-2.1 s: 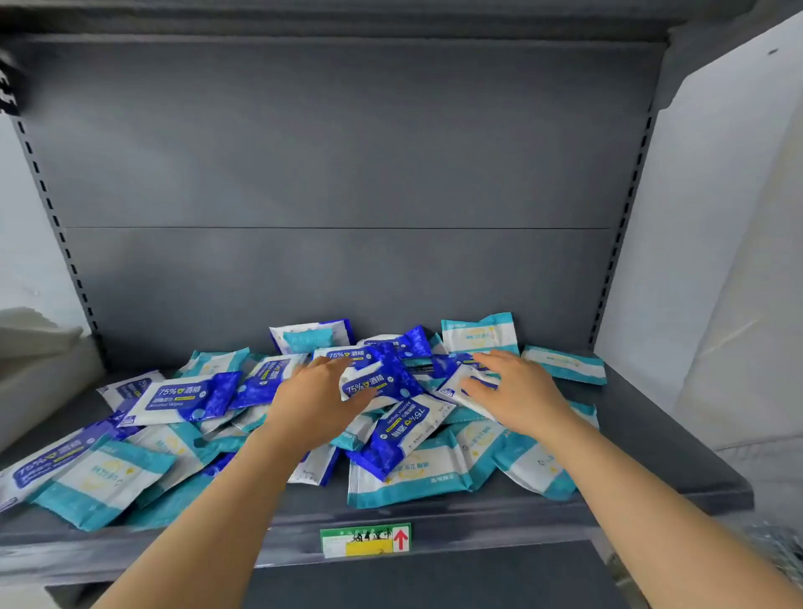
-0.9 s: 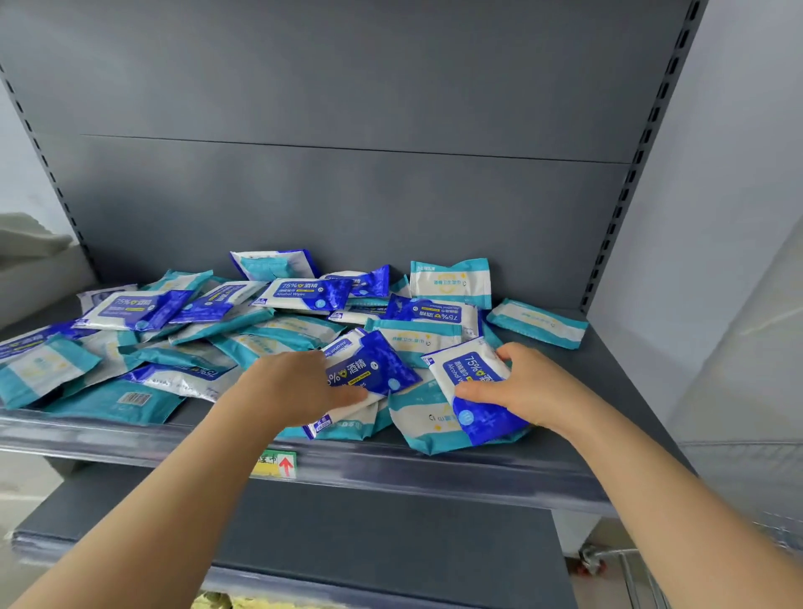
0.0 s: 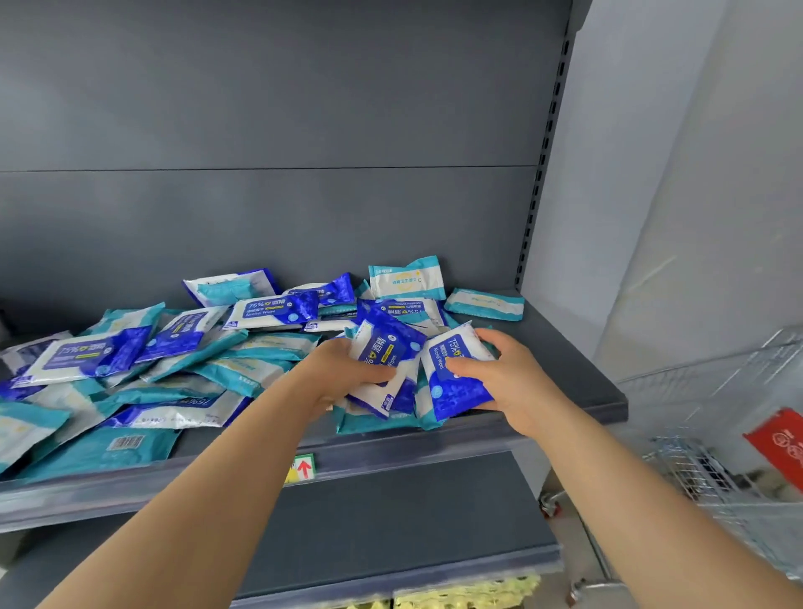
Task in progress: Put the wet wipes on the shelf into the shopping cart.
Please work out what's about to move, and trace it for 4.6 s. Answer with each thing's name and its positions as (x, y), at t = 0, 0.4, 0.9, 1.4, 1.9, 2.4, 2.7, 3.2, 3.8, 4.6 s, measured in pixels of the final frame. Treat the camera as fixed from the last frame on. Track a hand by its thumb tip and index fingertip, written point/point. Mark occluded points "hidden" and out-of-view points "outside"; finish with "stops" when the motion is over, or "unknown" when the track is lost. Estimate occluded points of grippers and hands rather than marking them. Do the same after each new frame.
bunch of blue and teal wet wipe packs: (414, 372) (458, 356) (519, 362) (688, 320) (753, 370) (669, 430) (624, 460) (620, 466) (622, 476) (622, 476)
left hand: (399, 371)/(376, 364) (445, 353)/(417, 335) (515, 365)/(489, 354) (693, 318)/(649, 305) (766, 362)/(729, 354) (678, 417)/(650, 412) (632, 451)/(616, 444) (617, 451)/(609, 448) (688, 340)/(661, 344) (474, 340)/(437, 329)
right hand: (441, 360)/(463, 331) (503, 336)/(525, 300) (556, 352)/(566, 318) (729, 307)/(731, 267) (792, 360)/(795, 342) (694, 416)/(695, 403) (645, 449)/(644, 438) (642, 452)/(634, 443) (693, 343)/(673, 333) (525, 310)/(509, 291)

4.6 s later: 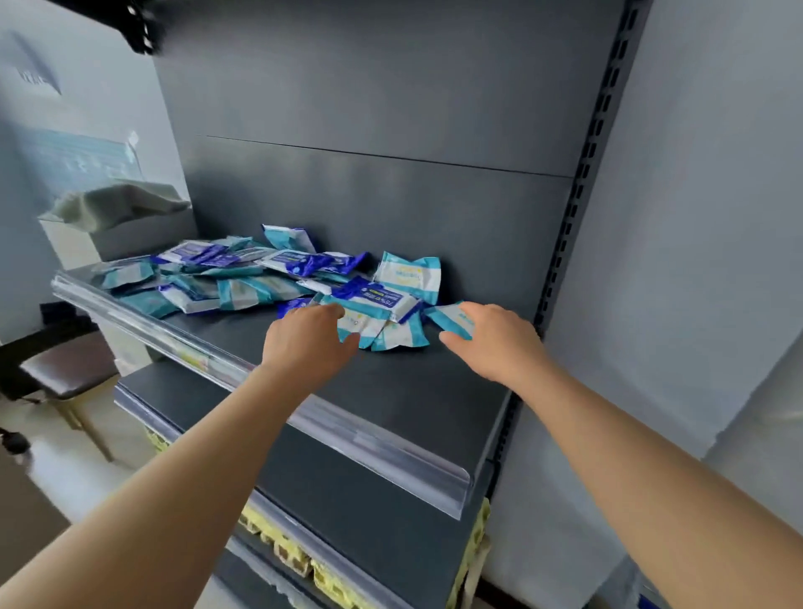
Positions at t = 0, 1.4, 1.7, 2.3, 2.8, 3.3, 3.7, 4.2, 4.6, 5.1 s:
bunch of mostly teal wet wipe packs: (389, 305) (388, 318) (376, 319) (367, 330) (393, 336) (529, 338) outside outside outside outside
left hand: (357, 329)/(342, 309) (346, 297)/(319, 294) (349, 303)/(326, 300) (347, 316)/(343, 298) (381, 325)/(382, 309) (527, 324)/(517, 299) outside/(796, 480) outside/(739, 604) outside outside
right hand: (444, 330)/(459, 309) (411, 304)/(429, 310) (387, 304)/(403, 303) (370, 311)/(384, 305) (402, 317)/(421, 305) (562, 324)/(590, 302) outside outside outside outside

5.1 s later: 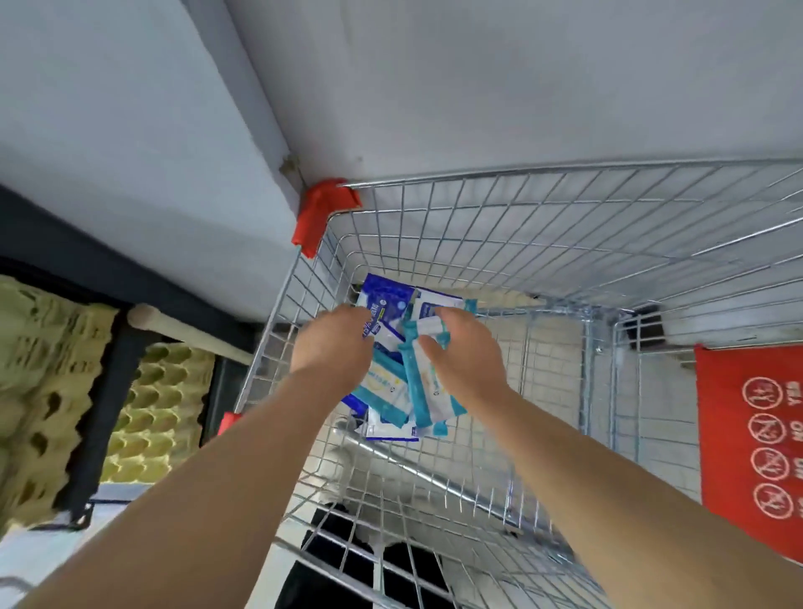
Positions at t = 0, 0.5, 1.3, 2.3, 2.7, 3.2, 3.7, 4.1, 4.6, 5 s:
bunch of mostly teal wet wipe packs: (401, 383) (385, 414) stops

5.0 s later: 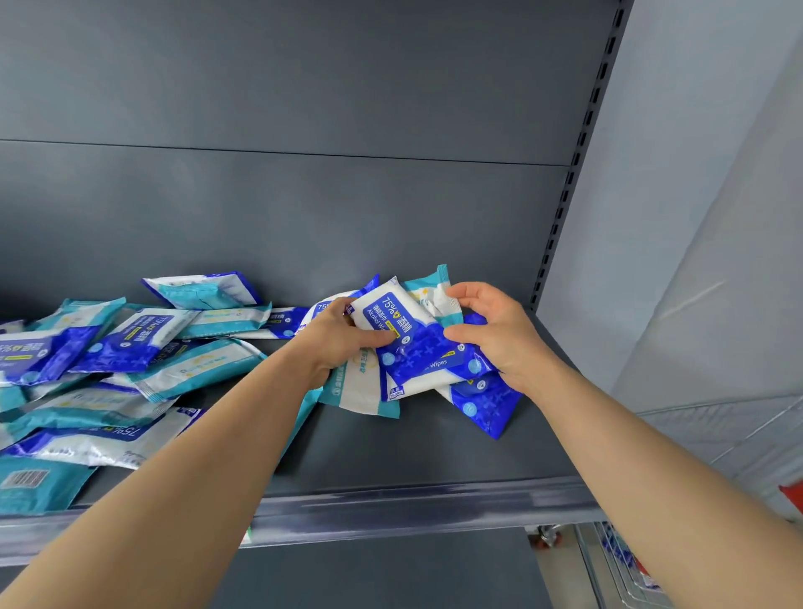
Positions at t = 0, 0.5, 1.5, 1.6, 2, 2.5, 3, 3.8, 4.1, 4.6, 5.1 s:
bunch of mostly blue wet wipe packs: (414, 347) (492, 317) (758, 435) (731, 442) (667, 491) (642, 514) stops
bunch of teal, white and blue wet wipe packs: (176, 355) (176, 355) (176, 355) (176, 355) (176, 355) (176, 355) (176, 355) (176, 355) (176, 355) (176, 355) (221, 362)
left hand: (399, 337)/(373, 311) (468, 302)/(434, 271) (731, 423)/(696, 403) (710, 433)/(677, 413) (652, 483)/(623, 461) (626, 505)/(596, 484) (643, 454)/(634, 449) (672, 351)/(628, 332) (473, 399)/(431, 384) (310, 400)/(249, 374) (201, 356)/(139, 343)
right hand: (442, 326)/(445, 295) (520, 297)/(531, 263) (772, 425)/(769, 403) (747, 435)/(745, 416) (680, 490)/(677, 470) (649, 509)/(641, 494) (674, 451)/(661, 438) (673, 339)/(638, 306) (530, 341)/(499, 324) (351, 330)/(342, 312) (275, 334)/(304, 319)

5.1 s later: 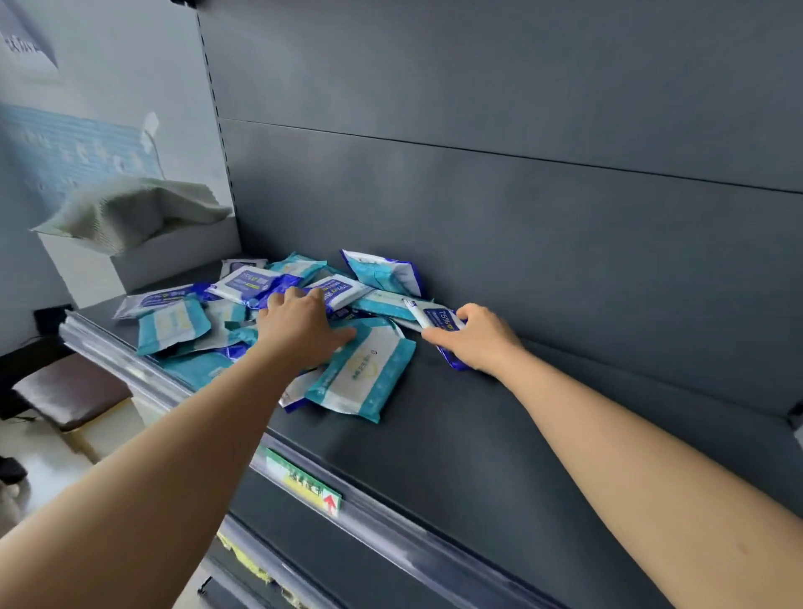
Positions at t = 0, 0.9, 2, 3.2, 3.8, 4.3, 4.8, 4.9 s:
bunch of teal, white and blue wet wipe packs: (374, 339) (378, 348) (380, 337) outside outside outside outside outside
left hand: (357, 329)/(320, 301) (382, 348)/(358, 311) (380, 328)/(340, 321) (787, 418)/(710, 366) outside outside outside outside
right hand: (423, 331)/(456, 325) (417, 335)/(442, 342) (416, 329)/(428, 331) outside outside outside outside outside

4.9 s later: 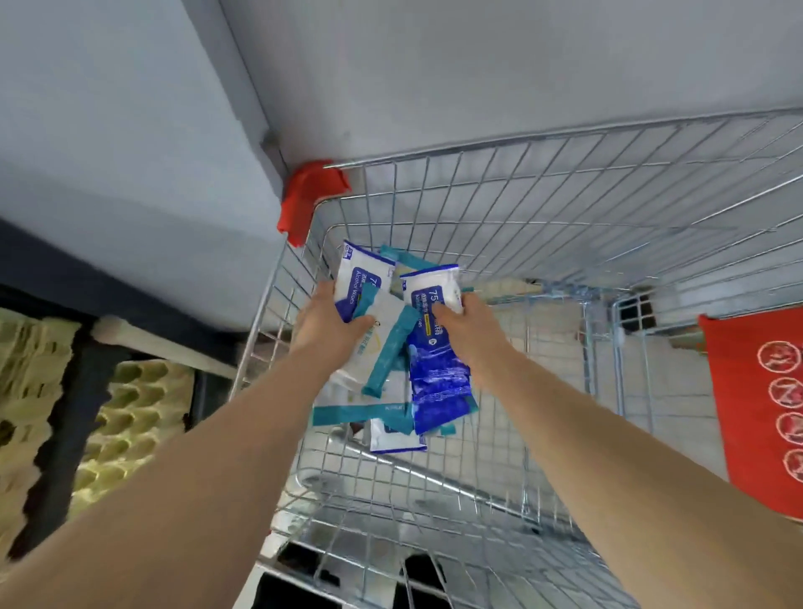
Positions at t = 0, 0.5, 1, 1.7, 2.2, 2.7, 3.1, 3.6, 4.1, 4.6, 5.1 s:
bunch of teal, white and blue wet wipe packs: (393, 342) (400, 342) (401, 418) hidden hidden hidden hidden hidden hidden hidden hidden
left hand: (371, 316)/(345, 293) (368, 315)/(342, 293) (194, 117)/(188, 121) unknown
right hand: (432, 305)/(436, 303) (431, 313)/(436, 296) (333, 124)/(341, 129) unknown

